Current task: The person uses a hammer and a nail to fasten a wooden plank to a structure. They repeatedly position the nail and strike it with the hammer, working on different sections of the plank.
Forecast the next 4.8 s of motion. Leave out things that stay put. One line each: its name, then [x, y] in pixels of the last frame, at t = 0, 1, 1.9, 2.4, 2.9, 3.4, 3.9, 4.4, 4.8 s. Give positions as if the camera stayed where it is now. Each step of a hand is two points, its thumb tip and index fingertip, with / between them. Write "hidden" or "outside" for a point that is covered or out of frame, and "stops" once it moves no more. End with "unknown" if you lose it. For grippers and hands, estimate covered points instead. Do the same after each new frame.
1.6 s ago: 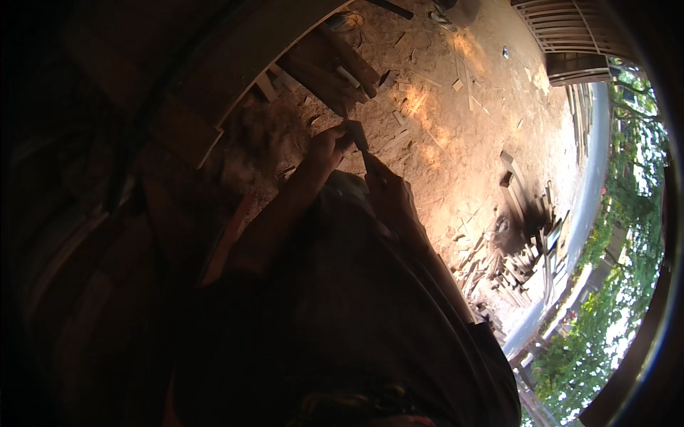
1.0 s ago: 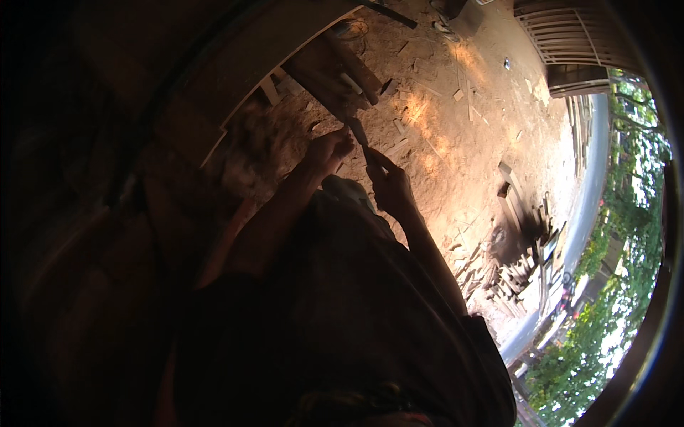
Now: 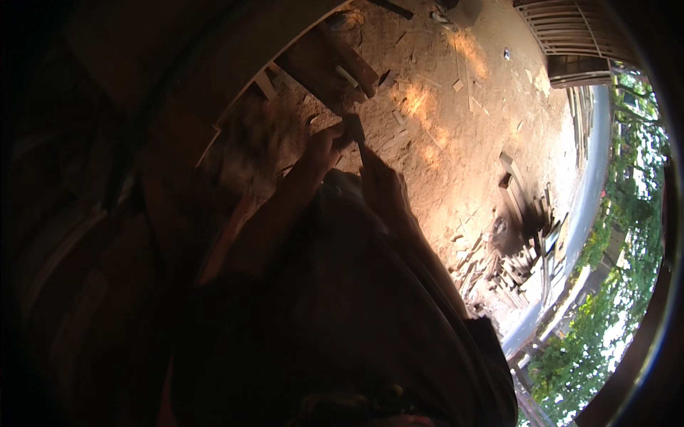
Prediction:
broad-bladed knife: [359, 141] [354, 139] [358, 131] [359, 145] [361, 147] [359, 137] [352, 127] [359, 139] [358, 137]
right hand: [362, 162]/[364, 138] [359, 167]/[360, 147] [359, 158]/[359, 136] [365, 171]/[368, 150] [364, 172]/[366, 152] [360, 166]/[361, 141] [354, 157]/[354, 133] [365, 167]/[368, 147] [360, 164]/[362, 139]

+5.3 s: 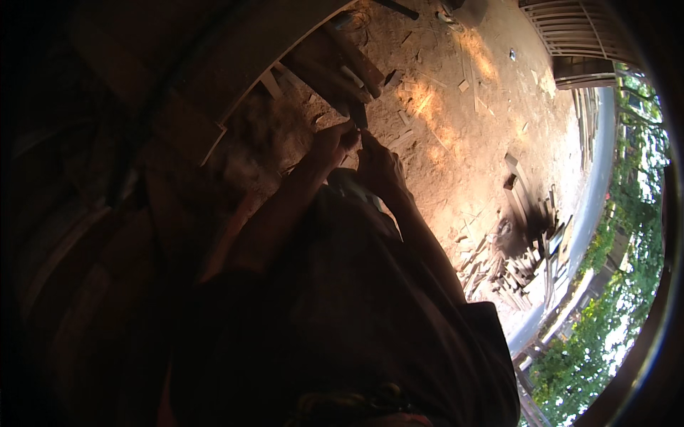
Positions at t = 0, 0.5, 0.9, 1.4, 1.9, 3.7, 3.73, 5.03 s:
broad-bladed knife: [361, 125] [360, 131] [366, 146] [363, 140] [364, 139] [361, 77] [358, 76] [348, 79]
small wooden peg: [354, 123] [350, 120] [349, 119] [348, 120] [347, 118] hidden hidden [192, 127]
dark-handled hammer: [391, 5] [391, 5] [391, 5] [391, 5] [391, 5] [391, 5] [391, 5] outside
left hand: [349, 122]/[354, 127] [347, 126]/[352, 127] [349, 125]/[351, 127] [347, 126]/[347, 131] [346, 126]/[349, 125] [231, 145]/[226, 142] [216, 145]/[212, 143] [198, 123]/[198, 121]
right hand: [361, 154]/[361, 128] [360, 164]/[364, 136] [368, 167]/[370, 143] [363, 164]/[366, 142] [364, 164]/[367, 139] [350, 100]/[360, 80] [348, 96]/[357, 76] [363, 16]/[371, 17]

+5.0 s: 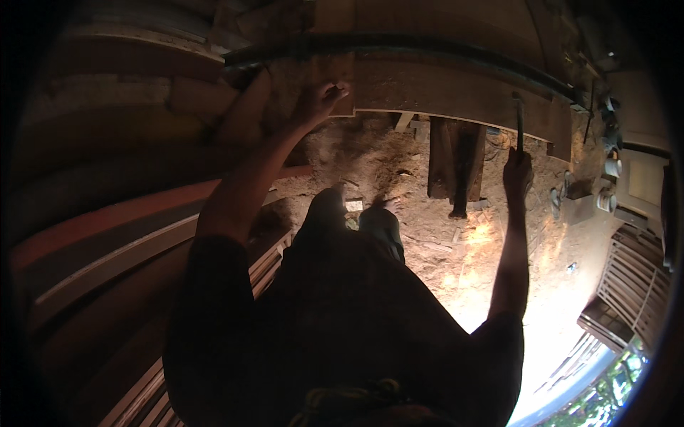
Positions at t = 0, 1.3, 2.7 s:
small wooden peg: [339, 88] [359, 88] [332, 96]
dark-handled hammer: [519, 126] [341, 104] [349, 145]
left hand: [346, 91]/[346, 89] [359, 87]/[363, 85] [339, 99]/[343, 104]
right hand: [510, 148]/[515, 154] [382, 140]/[388, 136] [377, 169]/[383, 161]

